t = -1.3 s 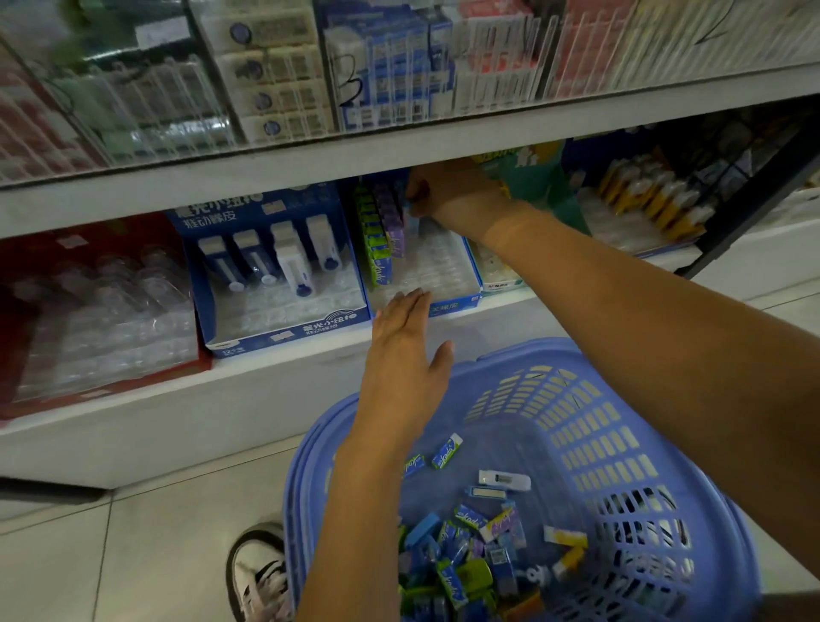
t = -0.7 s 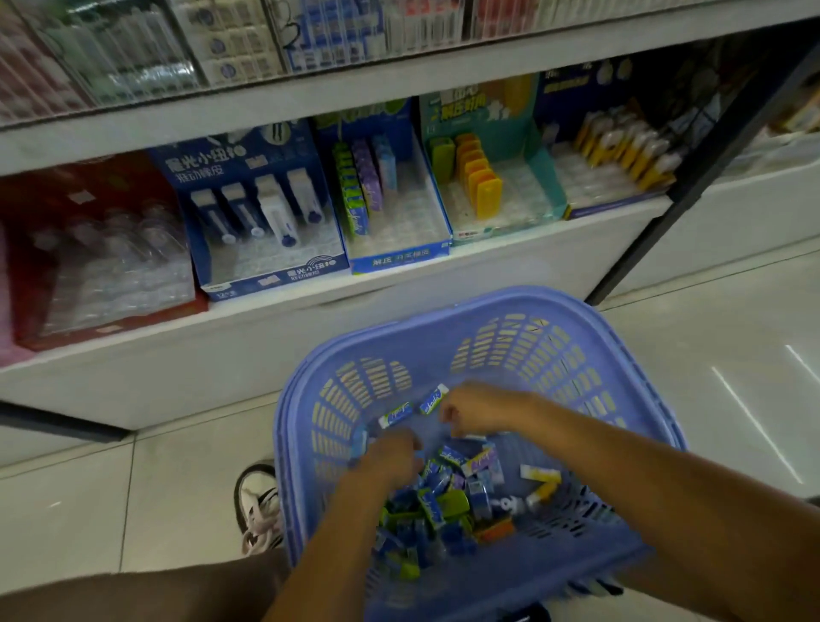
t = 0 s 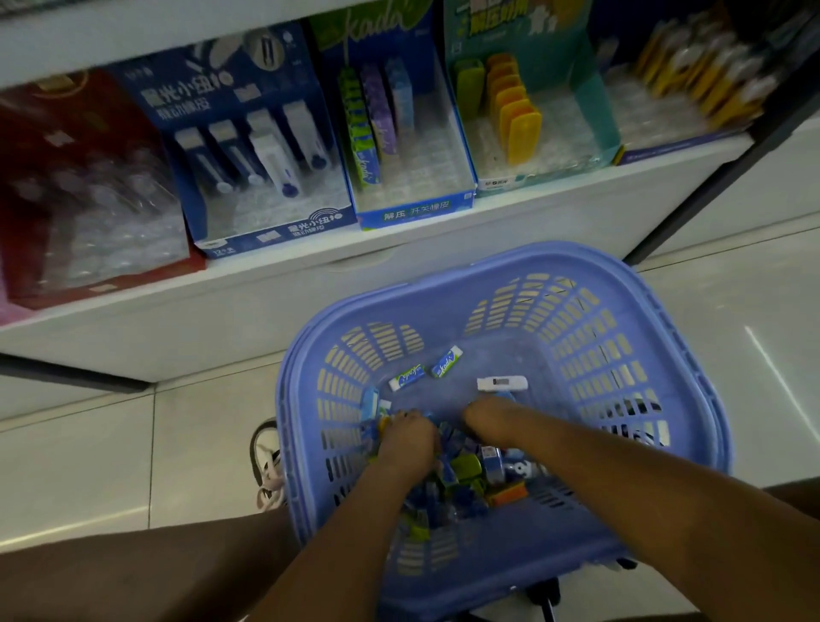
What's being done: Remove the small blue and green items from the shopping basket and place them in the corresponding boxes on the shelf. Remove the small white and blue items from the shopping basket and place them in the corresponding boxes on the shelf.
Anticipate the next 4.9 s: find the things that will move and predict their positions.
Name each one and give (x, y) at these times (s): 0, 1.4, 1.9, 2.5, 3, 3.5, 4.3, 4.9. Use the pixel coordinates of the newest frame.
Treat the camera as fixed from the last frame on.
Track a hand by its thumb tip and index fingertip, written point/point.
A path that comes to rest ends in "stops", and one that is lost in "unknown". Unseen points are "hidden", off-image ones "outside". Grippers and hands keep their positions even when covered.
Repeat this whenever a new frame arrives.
green and blue wrapped eraser: hidden (391, 128) (369, 172) stops
green and blue wrapped eraser: hidden (345, 220) (340, 229) (371, 180) (370, 190) stops
white eraser with blue dial: (502, 383) (502, 383) (502, 383) (502, 383) (502, 383) (502, 383) (497, 394) (507, 335)
left hand: (439, 462)/(429, 453) (338, 203)/(369, 214) (331, 220)/(358, 223) (362, 211)/(357, 192) (371, 246)/(361, 202) (372, 245)/(388, 259) (456, 437)/(447, 412) (501, 449)/(487, 434)
right hand: (477, 425)/(476, 424) (400, 114)/(397, 91) (370, 166)/(365, 151) (375, 170)/(378, 148) (367, 179)/(369, 165) (400, 225)/(420, 231) (501, 396)/(502, 370) (502, 328)/(494, 332)

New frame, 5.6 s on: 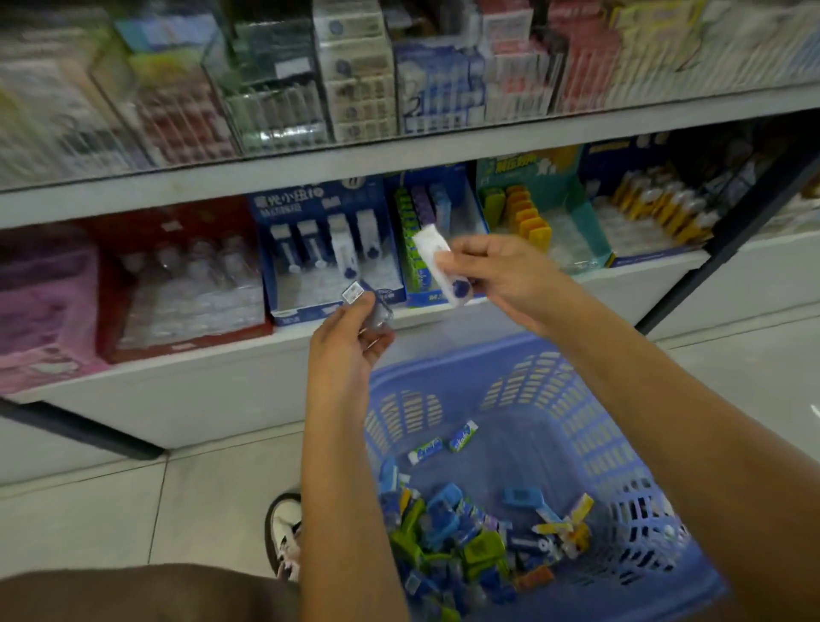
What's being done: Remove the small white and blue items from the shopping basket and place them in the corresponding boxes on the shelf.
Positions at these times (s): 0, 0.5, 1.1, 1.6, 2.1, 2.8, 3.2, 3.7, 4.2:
white eraser with blue dial: (442, 263) (371, 242) (374, 249) stops
blue eraser with clear cap: (366, 308) (319, 310) (344, 308) (469, 303) (643, 202) (617, 188) stops
left hand: (369, 296)/(376, 304) (320, 300)/(326, 301) (343, 292)/(340, 292) (443, 282)/(462, 309) (611, 271)/(597, 240) (582, 289)/(571, 253) (592, 291)/(587, 294) (441, 526)/(439, 513) (448, 525)/(431, 509)
right hand: (435, 262)/(433, 267) (371, 234)/(371, 213) (377, 247)/(373, 217) (472, 314)/(459, 292) (654, 198)/(653, 188) (627, 178)/(614, 172) (610, 204)/(613, 211) (529, 493)/(516, 457) (480, 522)/(471, 510)

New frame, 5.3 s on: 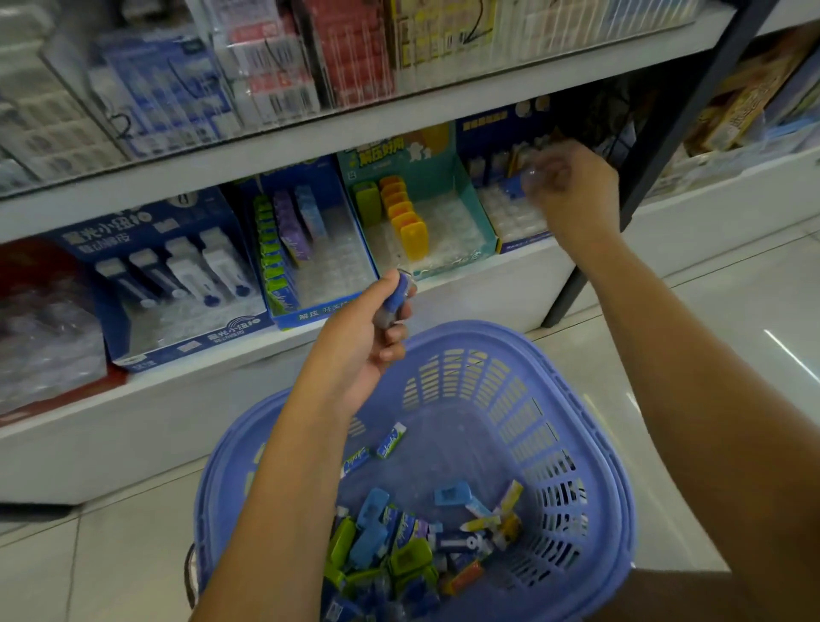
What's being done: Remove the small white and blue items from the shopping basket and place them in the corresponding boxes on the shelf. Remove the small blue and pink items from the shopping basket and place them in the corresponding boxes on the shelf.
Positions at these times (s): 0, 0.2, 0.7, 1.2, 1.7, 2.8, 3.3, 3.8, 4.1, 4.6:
blue eraser with clear cap: (528, 182) (496, 164) (490, 172) (484, 179) stops
blue eraser with clear cap: (393, 300) (390, 295) (403, 292) (440, 297) (519, 187) (505, 175) stops
blue and pink wrapped eraser: (479, 509) (479, 509) (479, 509) (479, 509) (479, 509) (479, 509) (477, 498) (475, 487) (474, 481) (456, 450)
left hand: (394, 273)/(419, 291) (393, 276)/(408, 285) (412, 297)/(414, 278) (438, 294)/(432, 290) (487, 287)/(475, 235) (461, 364)/(454, 377) (392, 542)/(387, 535) (423, 518)/(426, 497) (436, 520)/(442, 505) (426, 474)/(423, 476)
right hand: (535, 178)/(532, 165) (505, 158)/(495, 146) (486, 174)/(478, 157) (444, 311)/(422, 278) (517, 197)/(521, 177) (458, 273)/(458, 281) (480, 505)/(487, 501) (455, 517)/(469, 500) (460, 462)/(466, 477) (447, 439)/(451, 440)

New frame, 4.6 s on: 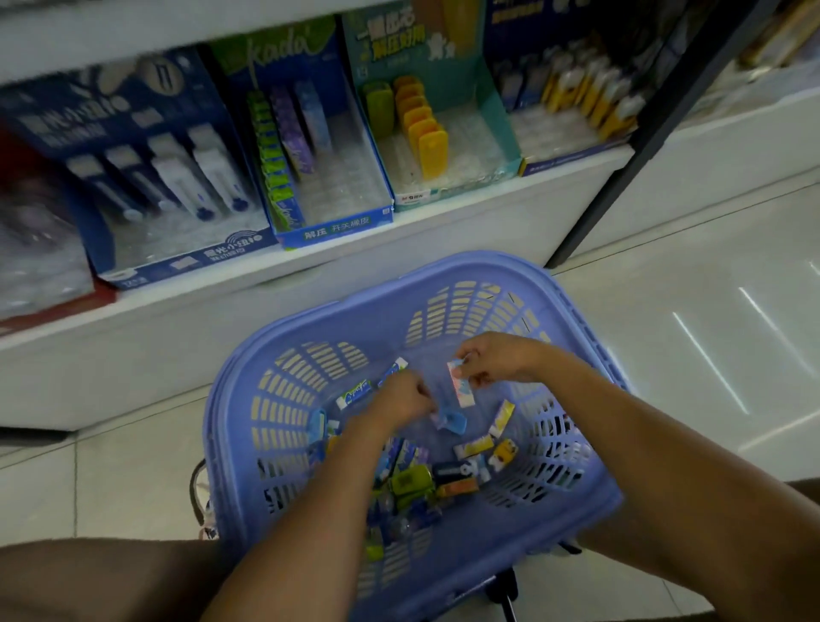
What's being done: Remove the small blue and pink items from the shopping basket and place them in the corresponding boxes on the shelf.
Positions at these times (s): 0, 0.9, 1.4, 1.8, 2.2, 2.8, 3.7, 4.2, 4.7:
blue and pink wrapped eraser: (461, 382) (349, 121) (326, 138) (319, 137) stops
blue and pink wrapped eraser: (437, 415) (293, 229) (276, 228) (297, 236) (340, 189) (325, 138) (327, 150) stops
left hand: (430, 405)/(427, 406) (279, 249)/(279, 236) (261, 237)/(261, 221) (278, 225)/(270, 222) (309, 197)/(304, 184) (315, 242)/(286, 182) (360, 311)/(363, 333) (372, 432)/(368, 433) (383, 437)/(366, 428)
right hand: (453, 371)/(456, 373) (358, 114)/(352, 102) (321, 122)/(320, 112) (312, 118)/(313, 99) (335, 217)/(316, 169) (329, 124)/(318, 116) (379, 275)/(384, 275) (453, 432)/(445, 398) (437, 428)/(440, 407)

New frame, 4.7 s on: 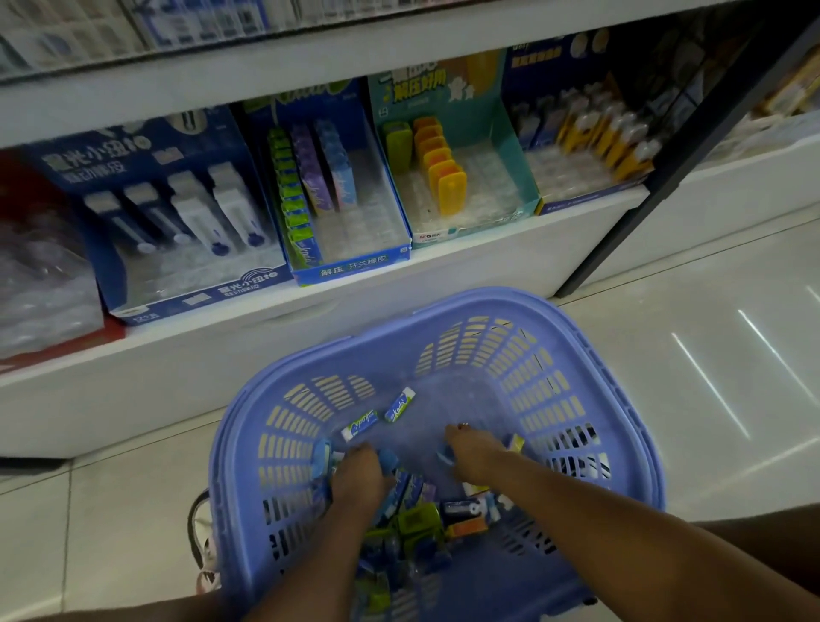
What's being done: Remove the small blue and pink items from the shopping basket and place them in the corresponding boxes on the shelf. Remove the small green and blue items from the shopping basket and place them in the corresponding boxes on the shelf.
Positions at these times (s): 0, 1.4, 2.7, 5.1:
light blue plastic eraser case: (447, 458) (466, 127) (458, 128) (458, 128)
light blue plastic eraser case: (386, 463) (402, 282) (427, 268) (465, 143)
left hand: (389, 470)/(372, 460) (392, 271)/(434, 272) (407, 257)/(444, 263) (388, 472)/(386, 467)
right hand: (445, 462)/(448, 439) (464, 123)/(457, 126) (428, 261)/(411, 255) (426, 466)/(427, 456)

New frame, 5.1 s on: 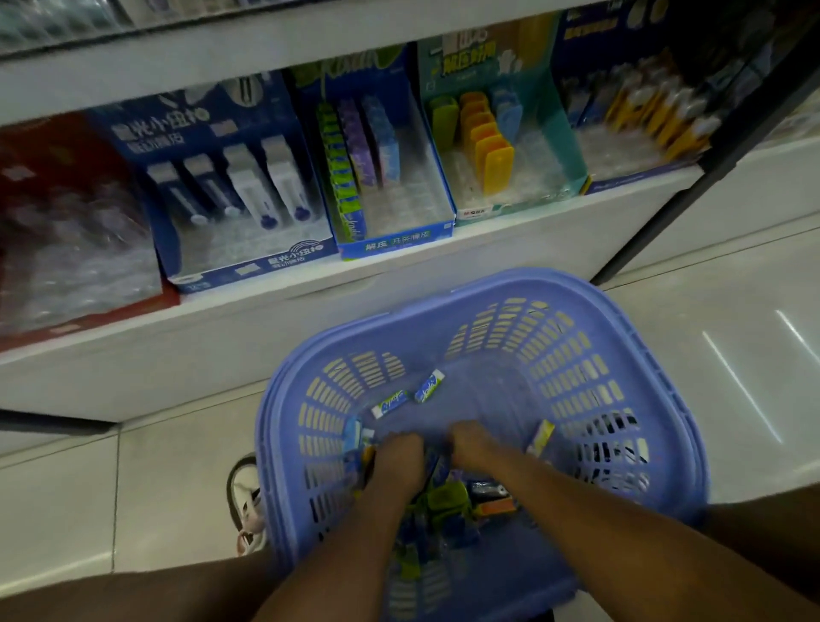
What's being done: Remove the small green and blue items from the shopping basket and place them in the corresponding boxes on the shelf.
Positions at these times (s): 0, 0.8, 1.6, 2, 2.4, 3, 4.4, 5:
green and blue wrapped eraser: hidden (495, 346) (418, 104) (397, 97) hidden hidden hidden (391, 105)
green and blue wrapped eraser: hidden (450, 355) (324, 216) (379, 216) (385, 221) (399, 216) (402, 120) (395, 121)
left hand: (417, 451)/(414, 446) (462, 356)/(453, 361) (316, 217)/(337, 238) (371, 218)/(390, 235) (376, 224)/(395, 236) (389, 222)/(396, 211) (428, 244)/(415, 207) (459, 493)/(455, 475)
right hand: (454, 447)/(455, 437) (492, 323)/(489, 323) (437, 86)/(428, 86) (407, 68)/(413, 90) unknown

